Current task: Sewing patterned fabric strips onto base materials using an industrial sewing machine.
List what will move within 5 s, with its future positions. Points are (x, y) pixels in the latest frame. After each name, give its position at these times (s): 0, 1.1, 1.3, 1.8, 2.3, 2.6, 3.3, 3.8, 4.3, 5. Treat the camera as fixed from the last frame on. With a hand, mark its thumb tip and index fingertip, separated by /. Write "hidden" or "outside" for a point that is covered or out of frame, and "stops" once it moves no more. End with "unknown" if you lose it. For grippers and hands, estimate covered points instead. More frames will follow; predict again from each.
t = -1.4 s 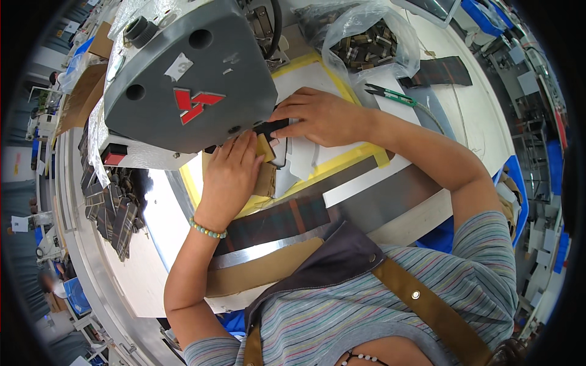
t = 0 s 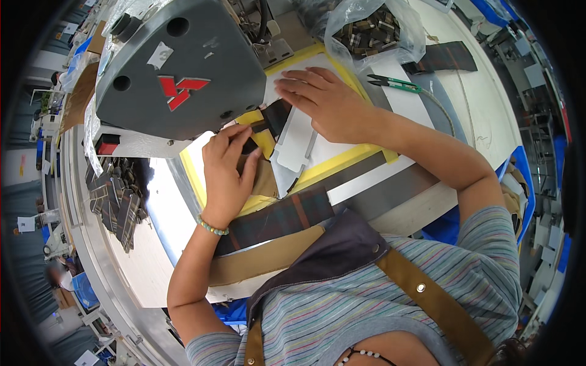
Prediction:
small dark patterned fabric strip: (259, 126) (263, 124) (267, 123) (268, 124) (264, 124) (265, 126) (262, 122) hidden hidden (257, 114)
left hand: (256, 153)/(250, 131) (261, 147)/(257, 131) (269, 153)/(268, 127) (265, 142)/(261, 115) (254, 154)/(239, 126) (259, 167)/(252, 125) (260, 170)/(251, 122) (253, 151)/(240, 117) (254, 149)/(240, 117) (262, 160)/(244, 120)
right hand: (312, 109)/(278, 94) (309, 130)/(280, 135) (308, 131)/(281, 134) (305, 130)/(277, 125) (305, 129)/(278, 125) (306, 130)/(279, 125) (303, 126)/(277, 121) (292, 109)/(272, 106) (292, 111)/(268, 114) (296, 116)/(272, 108)

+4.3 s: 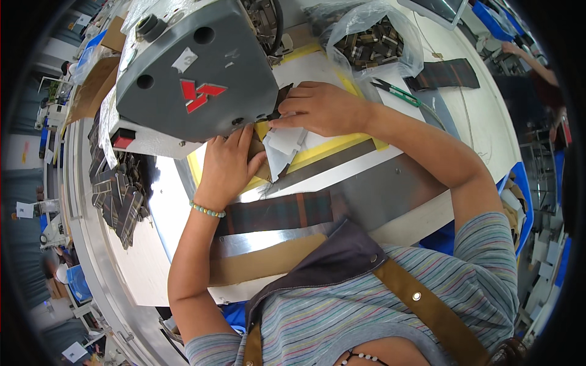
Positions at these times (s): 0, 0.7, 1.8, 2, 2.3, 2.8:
left hand: (259, 155)/(248, 124) (267, 167)/(252, 127) (338, 305)/(345, 285) (344, 291)/(356, 273) (340, 277)/(347, 261) (238, 151)/(228, 138)

